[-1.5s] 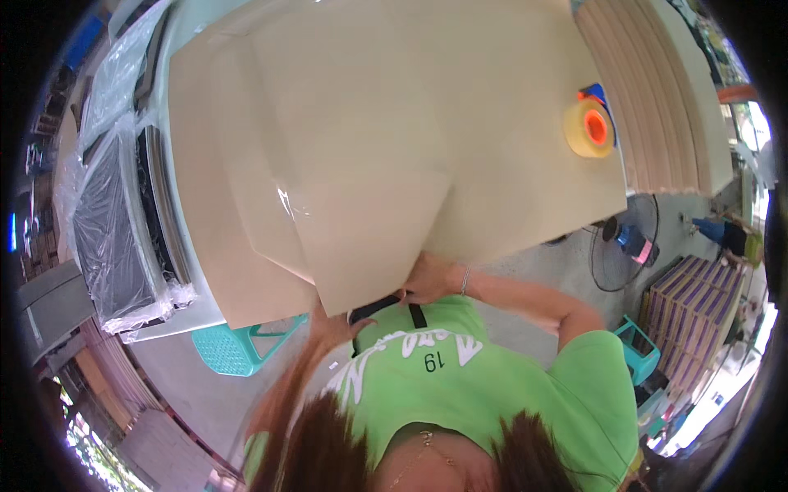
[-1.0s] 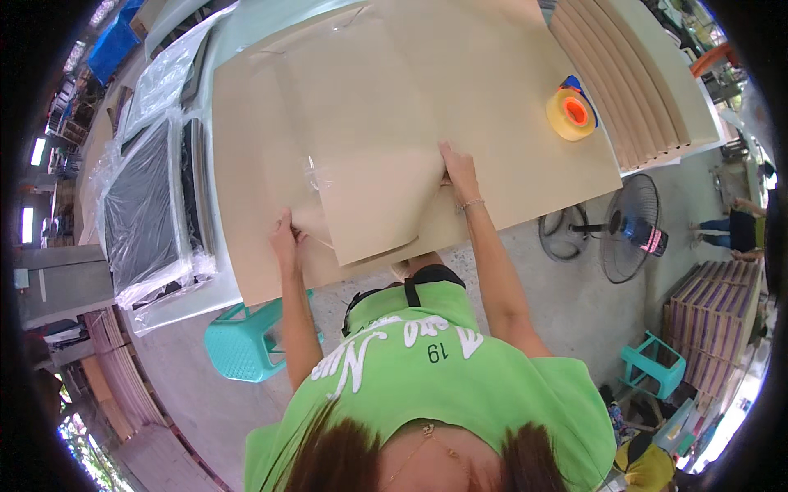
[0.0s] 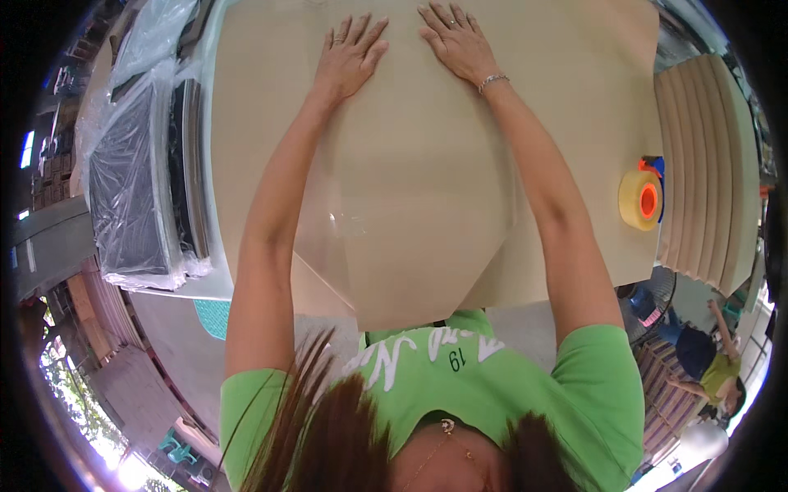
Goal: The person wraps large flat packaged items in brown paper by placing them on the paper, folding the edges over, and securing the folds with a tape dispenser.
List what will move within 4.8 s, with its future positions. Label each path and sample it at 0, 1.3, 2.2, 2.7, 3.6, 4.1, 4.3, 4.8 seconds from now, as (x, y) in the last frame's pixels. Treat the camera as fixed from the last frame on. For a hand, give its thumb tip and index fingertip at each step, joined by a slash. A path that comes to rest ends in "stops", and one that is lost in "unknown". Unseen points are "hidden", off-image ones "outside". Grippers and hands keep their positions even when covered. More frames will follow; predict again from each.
brown paper-wrapped package: (419, 148) (340, 140) (330, 137) (336, 141) (379, 135) (397, 133) (387, 134) (358, 145)
left hand: (384, 52)/(383, 23) (327, 232)/(311, 193) (338, 257)/(333, 232) (353, 261)/(368, 238) (355, 198)/(347, 196) (363, 186)/(352, 185) (358, 185)/(347, 183) (320, 237)/(333, 218)
right hand: (416, 46)/(424, 11) (405, 225)/(392, 175) (414, 218)/(394, 171) (435, 215)/(409, 176) (440, 183)/(448, 179) (497, 218)/(503, 194) (488, 215)/(491, 199) (446, 180)/(459, 180)

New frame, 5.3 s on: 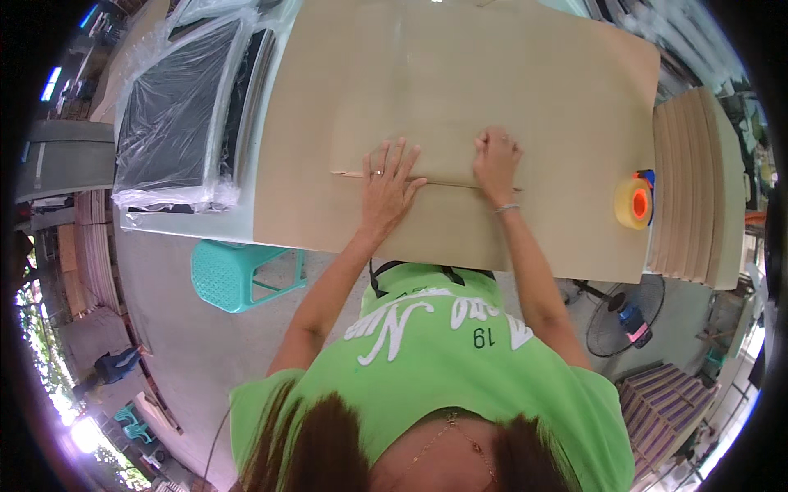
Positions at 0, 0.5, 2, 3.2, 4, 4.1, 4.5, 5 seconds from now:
brown paper-wrapped package: (428, 92) (461, 102) (461, 102) (461, 102) (435, 139) (426, 75) outside (673, 153)
tape dispenser: (635, 202) (636, 200) (427, 116) (607, 176) stops
left hand: (423, 182)/(418, 148) (416, 167)/(395, 137) (405, 143)/(373, 141) (337, 156)/(323, 144) (221, 180)/(240, 131) (169, 135)/(202, 86) (310, 29)/(310, 18) (485, 162)/(445, 109)
right hand: (474, 144)/(478, 137) (635, 183)/(653, 181) (381, 124)/(385, 107) (603, 159)/(610, 140) (680, 215)/(658, 173) (732, 232)/(712, 181) (570, 68)/(570, 58) (673, 272)/(668, 256)

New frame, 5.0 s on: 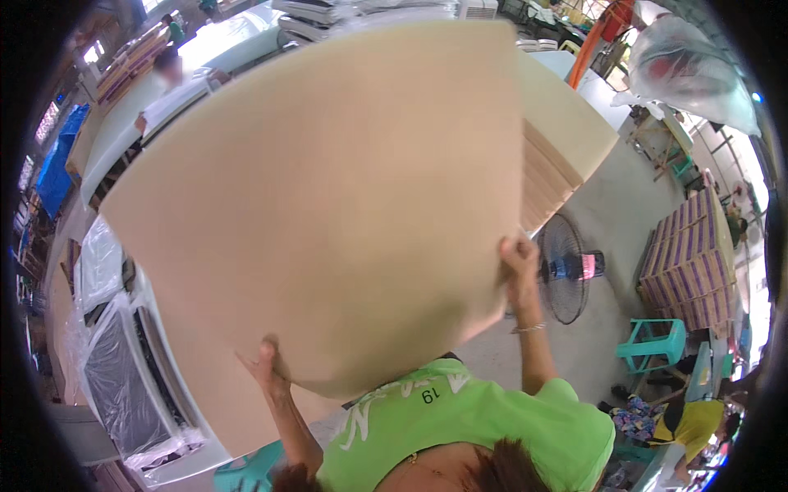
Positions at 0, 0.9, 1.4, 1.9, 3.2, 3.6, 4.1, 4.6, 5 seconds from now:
brown paper-wrapped package: (345, 203) (539, 105) (545, 91) (535, 120) stops
plastic-wrapped black panel: (123, 387) (123, 387) (123, 387) (123, 387) (133, 371) (142, 367) (150, 379) (143, 378) (185, 404)
brown paper sheet: (222, 381) (222, 381) (222, 381) (222, 381) (297, 348) (271, 352) (264, 348) (255, 315) (255, 315)
left hand: (265, 342)/(236, 319) (509, 84)/(467, 87) (504, 89)/(472, 84) (340, 394)/(336, 410) (276, 432)/(273, 429) (279, 430)/(281, 431) (270, 441)/(271, 445) (198, 451)/(192, 453) (201, 491)/(197, 467)
right hand: (502, 239)/(495, 227) (555, 73)/(558, 79) (557, 73)/(554, 68) (583, 186)/(559, 176) (178, 384)/(181, 380) (178, 377)/(184, 370) (167, 366)/(178, 361) (158, 363)/(164, 355) (241, 450)/(252, 451)

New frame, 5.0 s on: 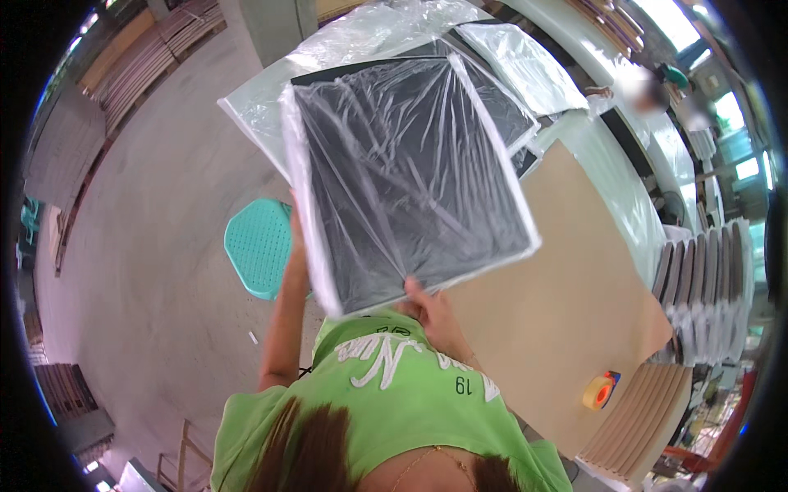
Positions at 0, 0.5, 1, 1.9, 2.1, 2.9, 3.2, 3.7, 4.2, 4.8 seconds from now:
plastic-wrapped black panel: (406, 182) (379, 213) (371, 219) (587, 289) (578, 291) (577, 293) (551, 291) (545, 288) (540, 286) (536, 289)
left hand: (295, 194)/(321, 188) (281, 163)/(292, 172) (279, 175)/(281, 183) (526, 234)/(520, 206) (526, 253)/(520, 230) (532, 259)/(515, 237) (527, 252)/(511, 244) (525, 248)/(508, 244) (521, 240)/(502, 241) (516, 237)/(502, 239)
right hand: (421, 279)/(414, 286) (484, 182)/(473, 193) (448, 233)/(450, 237) (609, 370)/(626, 364) (598, 373)/(612, 365) (601, 353)/(597, 353) (582, 322)/(576, 334) (574, 318)/(574, 332) (576, 316)/(575, 327) (575, 315)/(574, 324)

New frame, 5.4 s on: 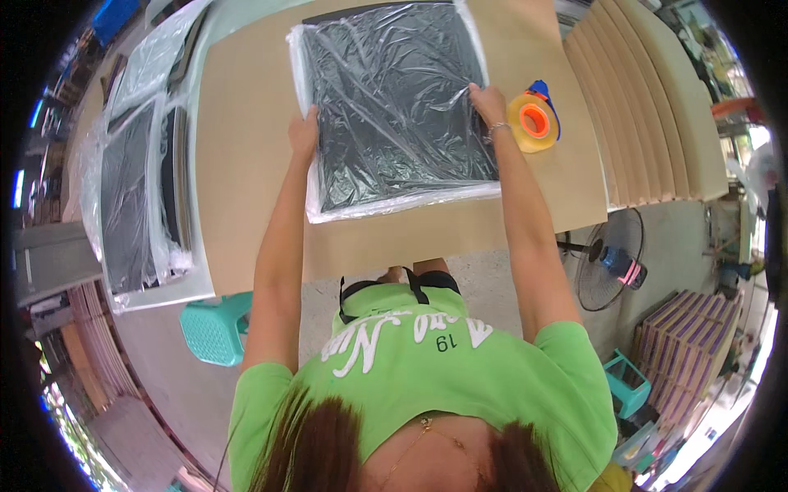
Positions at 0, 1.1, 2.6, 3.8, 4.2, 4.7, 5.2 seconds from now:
tape dispenser: (533, 121) (564, 124) (583, 164) stops
plastic-wrapped black panel: (394, 108) (337, 111) stops
brown paper sheet: (369, 240) (455, 207) (486, 101) (404, 113) (412, 125) (402, 97) (394, 105)
left hand: (316, 106)/(306, 120) (571, 228)/(568, 221) (349, 122)/(331, 105) (374, 97)/(337, 77) (361, 105)/(329, 86) (356, 109)/(326, 90) (243, 148)/(220, 155)
right hand: (467, 85)/(482, 94) (568, 129)/(573, 117) (461, 63)/(473, 58) (435, 111)/(446, 94) (507, 175)/(512, 164) (423, 16)/(426, 2) (433, 78)/(426, 61)

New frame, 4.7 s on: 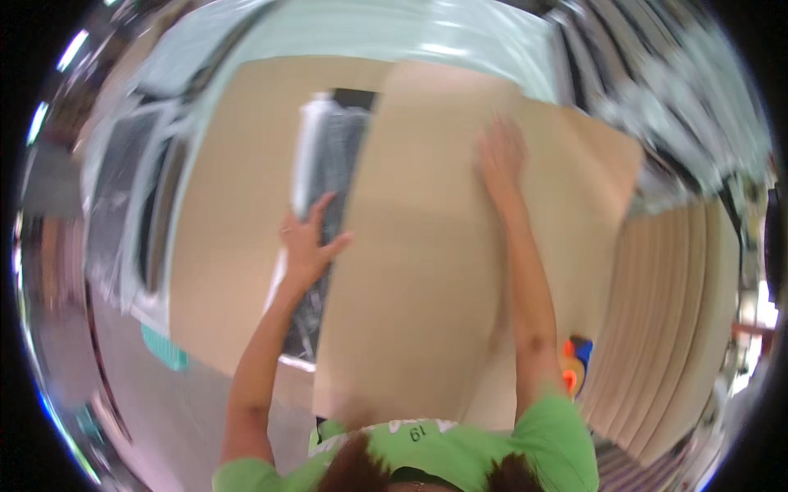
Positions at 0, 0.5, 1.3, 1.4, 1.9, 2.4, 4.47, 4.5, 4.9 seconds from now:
tape dispenser: (574, 368) (574, 368) (574, 368) (574, 368) (574, 368) (574, 368) (556, 373) (556, 375) (549, 347)
brown paper sheet: (412, 234) (398, 241) (267, 235) (267, 236) (275, 235) (269, 235) (391, 259) (391, 257) (394, 246)
left hand: (351, 237)/(329, 196) (234, 204)/(213, 196) (194, 227)/(194, 223) (197, 227)/(197, 224) (204, 233)/(200, 236) (206, 229)/(186, 199) (439, 253)/(445, 231) (441, 253)/(447, 231) (448, 250)/(455, 232)
right hand: (483, 140)/(497, 119) (454, 233)/(457, 206) (458, 230)/(464, 203) unknown

